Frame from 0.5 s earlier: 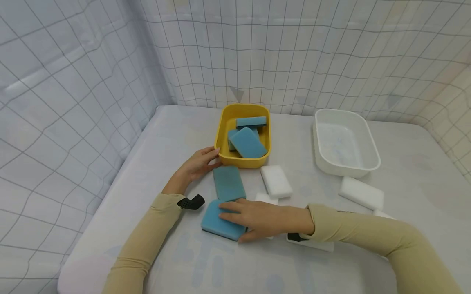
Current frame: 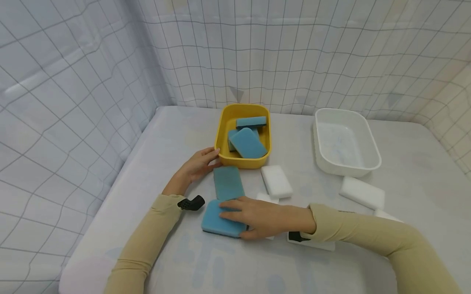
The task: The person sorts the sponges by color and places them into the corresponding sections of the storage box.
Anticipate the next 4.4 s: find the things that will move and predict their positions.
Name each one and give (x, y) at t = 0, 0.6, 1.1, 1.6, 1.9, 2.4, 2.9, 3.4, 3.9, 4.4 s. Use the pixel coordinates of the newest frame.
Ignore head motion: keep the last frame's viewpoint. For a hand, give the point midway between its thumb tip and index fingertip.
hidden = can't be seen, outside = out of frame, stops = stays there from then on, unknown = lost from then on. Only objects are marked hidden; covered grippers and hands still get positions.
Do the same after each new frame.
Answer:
bright blue sponge: (224, 219) (230, 219) (229, 213) (230, 191) (232, 175) (237, 148) (237, 142) stops
right hand: (221, 226) (227, 224) (230, 220) (231, 198) (233, 182) (235, 156) (234, 147) (234, 148) (236, 149) (238, 151)

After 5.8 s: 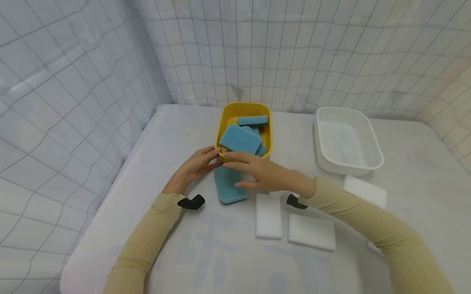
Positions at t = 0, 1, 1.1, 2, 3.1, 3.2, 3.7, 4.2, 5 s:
teal blue sponge: (230, 185) (230, 185) (230, 185) (228, 187) (232, 189) (232, 189) (235, 184) (240, 176) (253, 135)
right hand: (223, 176) (218, 191) unknown

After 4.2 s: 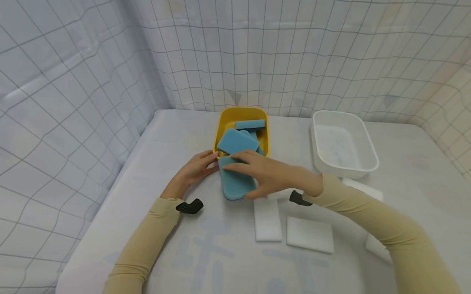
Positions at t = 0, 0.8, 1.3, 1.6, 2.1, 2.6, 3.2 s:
teal blue sponge: (238, 177) (250, 137) (253, 124) (255, 121) (254, 124) stops
right hand: (227, 182) (241, 142) (243, 126) (246, 118) (245, 123) (248, 125) (258, 121)

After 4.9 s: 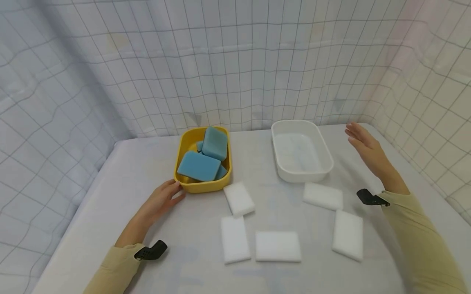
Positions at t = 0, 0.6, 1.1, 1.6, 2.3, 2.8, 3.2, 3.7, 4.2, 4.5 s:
white sponge: (235, 239) (235, 239) (235, 239) (235, 239) (235, 239) (236, 240) (233, 240) (229, 243) (224, 258) (218, 268)
left hand: (173, 179) (176, 190) (181, 195) (209, 212) (231, 231) (235, 237) (232, 238) (227, 243) (222, 255) (215, 265)
right hand: (341, 130) (336, 142) (319, 153) (316, 154) (314, 158) (314, 160) stops

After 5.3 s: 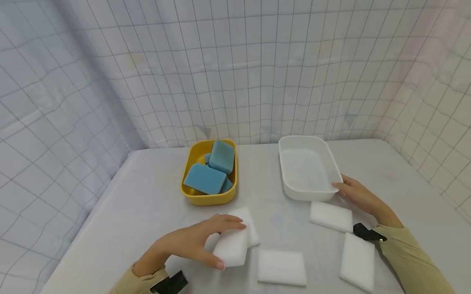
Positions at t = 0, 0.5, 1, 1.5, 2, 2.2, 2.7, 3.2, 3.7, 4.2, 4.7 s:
white sponge: (232, 244) (246, 215) (270, 196) (289, 184) (301, 175) (303, 171) (301, 168) stops
left hand: (228, 243) (245, 215) (265, 198) (283, 186) (295, 176) (298, 173) (297, 167) (289, 166) (277, 181) (261, 198) (245, 217)

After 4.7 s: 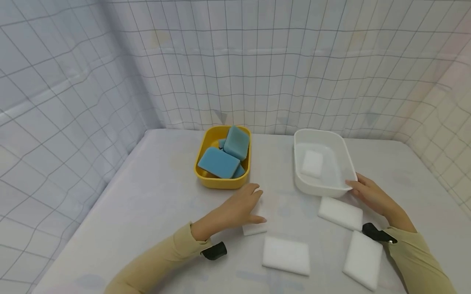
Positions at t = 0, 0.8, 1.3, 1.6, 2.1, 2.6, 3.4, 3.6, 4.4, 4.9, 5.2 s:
white sponge: (255, 223) (255, 223) (254, 216) (253, 217) (253, 216) (259, 208) (279, 197) (282, 193) (298, 183) (304, 180) (309, 177)
left hand: (256, 205) (244, 215) (243, 216) (242, 216) (242, 214) (248, 208) (267, 196) (270, 193) (284, 182) (290, 179) (295, 177)

